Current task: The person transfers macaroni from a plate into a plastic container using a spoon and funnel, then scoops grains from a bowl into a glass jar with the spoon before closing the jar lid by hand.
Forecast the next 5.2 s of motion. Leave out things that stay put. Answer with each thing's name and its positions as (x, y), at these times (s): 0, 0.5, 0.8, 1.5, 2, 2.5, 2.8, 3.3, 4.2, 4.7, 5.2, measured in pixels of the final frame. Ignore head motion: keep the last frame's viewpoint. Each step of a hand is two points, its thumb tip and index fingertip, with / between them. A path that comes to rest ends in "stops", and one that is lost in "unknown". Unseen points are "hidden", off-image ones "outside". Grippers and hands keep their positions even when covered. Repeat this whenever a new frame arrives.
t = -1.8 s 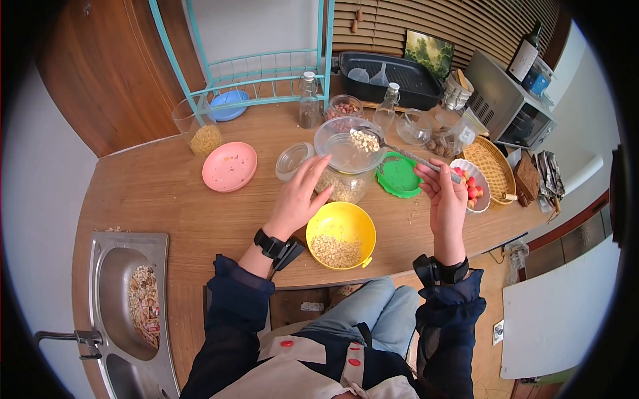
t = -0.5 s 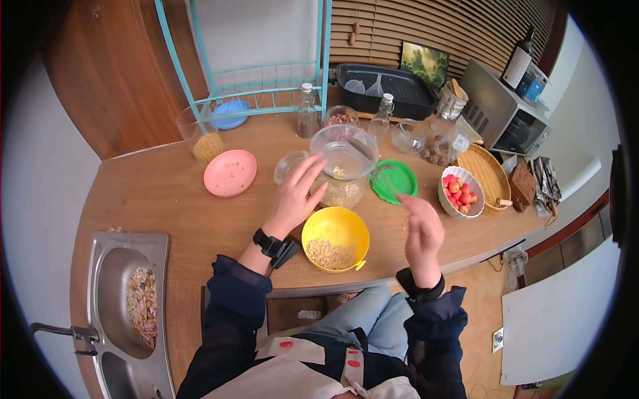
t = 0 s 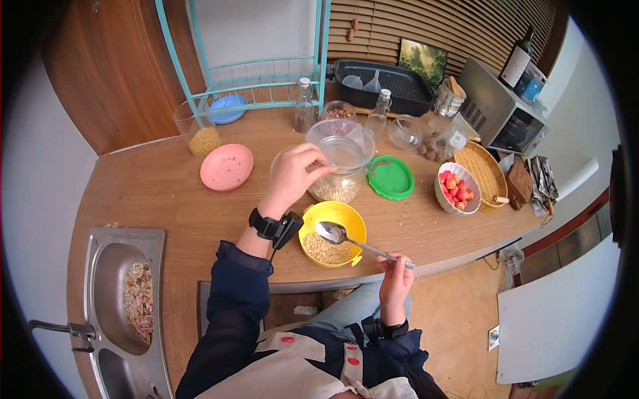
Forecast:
metal spoon: (361, 245) (349, 252) (348, 252) (350, 240) (341, 241) (349, 253) (350, 248) (350, 257) (356, 247) (365, 242) (382, 172)
yellow plastic bowl: (332, 233) (332, 233) (332, 233) (333, 234) (332, 233) (321, 229) (319, 228) (318, 228) (322, 233) stops
right hand: (402, 258)/(391, 255) (376, 265)/(367, 262) (374, 266)/(365, 262) (372, 260)/(368, 253) (362, 277)/(358, 267) (367, 298)/(363, 287) (374, 278)/(371, 270) (381, 267)/(372, 265) (392, 252)/(384, 251) (406, 241)/(397, 241) (433, 171)/(421, 172)

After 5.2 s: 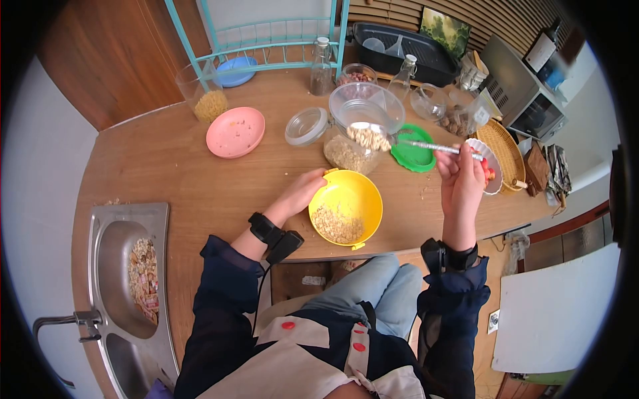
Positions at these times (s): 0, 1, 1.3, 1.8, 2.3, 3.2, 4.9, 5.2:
metal spoon: (412, 143) (418, 107) (420, 105) (420, 100) (418, 107) stops
left hand: (326, 181)/(334, 178) (326, 181)/(336, 177) (326, 181)/(335, 178) (326, 181)/(334, 179) (326, 177)/(324, 170) (355, 133)/(349, 127) unknown
right hand: (467, 146)/(454, 147) (467, 119)/(452, 116) (468, 118)/(453, 114) (470, 114)/(455, 110) (466, 118)/(452, 115) (467, 124)/(452, 119) (468, 132)/(453, 124) (469, 132)/(453, 124)

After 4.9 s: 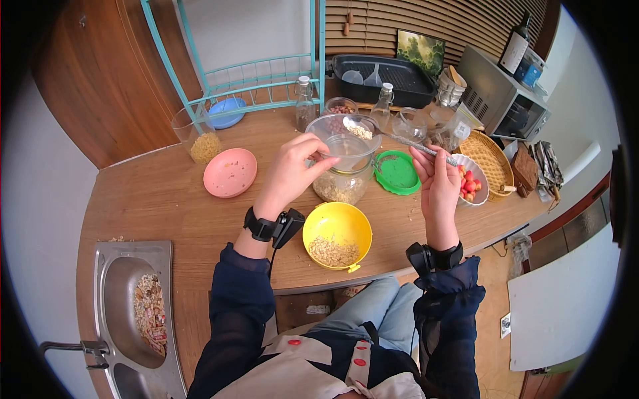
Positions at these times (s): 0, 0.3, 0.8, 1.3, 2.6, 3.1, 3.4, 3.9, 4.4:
metal spoon: (396, 139) (396, 139) (396, 140) (396, 142) (379, 240) (366, 244) (357, 252) (342, 247) (352, 270)
right hand: (443, 151)/(428, 146) (443, 151)/(428, 147) (442, 155)/(427, 148) (440, 158)/(427, 150) (414, 252)/(403, 246) (392, 254)/(385, 249) (385, 265)/(379, 259) (367, 277)/(362, 268) (382, 304)/(373, 296)

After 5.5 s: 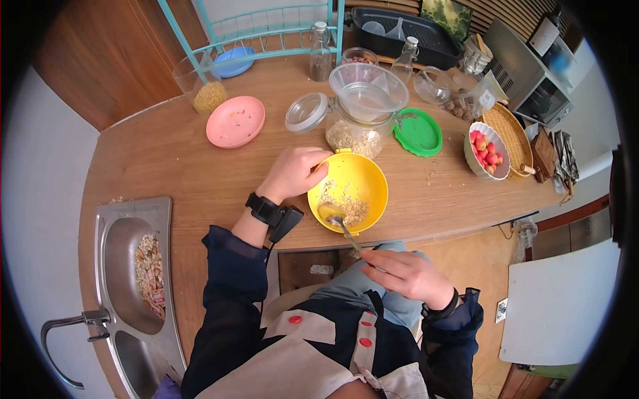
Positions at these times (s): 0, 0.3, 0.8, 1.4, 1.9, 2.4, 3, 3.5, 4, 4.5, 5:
metal spoon: (350, 238) (384, 226) (378, 216) (374, 223) (361, 225) (363, 227) (368, 220) (372, 215) (374, 211) (381, 207) (383, 206)
left hand: (328, 165)/(332, 158) (327, 164)/(330, 156) (321, 162)/(325, 153) (320, 160)/(317, 161) stops
right hand: (384, 280)/(371, 267) (410, 273)/(407, 260) (398, 255)/(398, 245) (402, 236)/(398, 233) (392, 245)/(389, 243) (394, 239)/(387, 238) (405, 229)/(392, 226) (413, 226)/(401, 222) (420, 225)/(408, 222) (425, 223)/(413, 218) (428, 220)/(416, 217)

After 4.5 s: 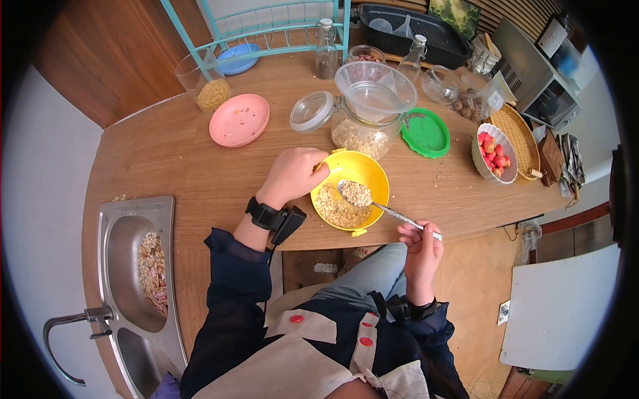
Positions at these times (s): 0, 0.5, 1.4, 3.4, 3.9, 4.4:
metal spoon: (386, 209) (389, 209) (437, 89) hidden (428, 93) (429, 94)
right hand: (431, 227)/(419, 222) (434, 224)/(422, 220) (485, 112)/(468, 103) unknown

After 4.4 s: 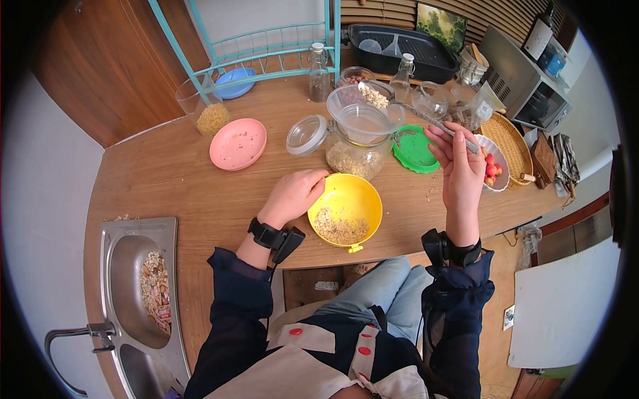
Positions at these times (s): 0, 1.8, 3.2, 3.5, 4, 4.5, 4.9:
metal spoon: (415, 113) hidden (372, 225) (364, 234) (359, 231) (342, 232) (362, 262)
left hand: (324, 182)/(326, 177) (356, 137)/(349, 128) (308, 186)/(296, 168) (319, 202)/(312, 206) (320, 188)/(326, 184) (313, 190)/(323, 180) (313, 190)/(323, 181)

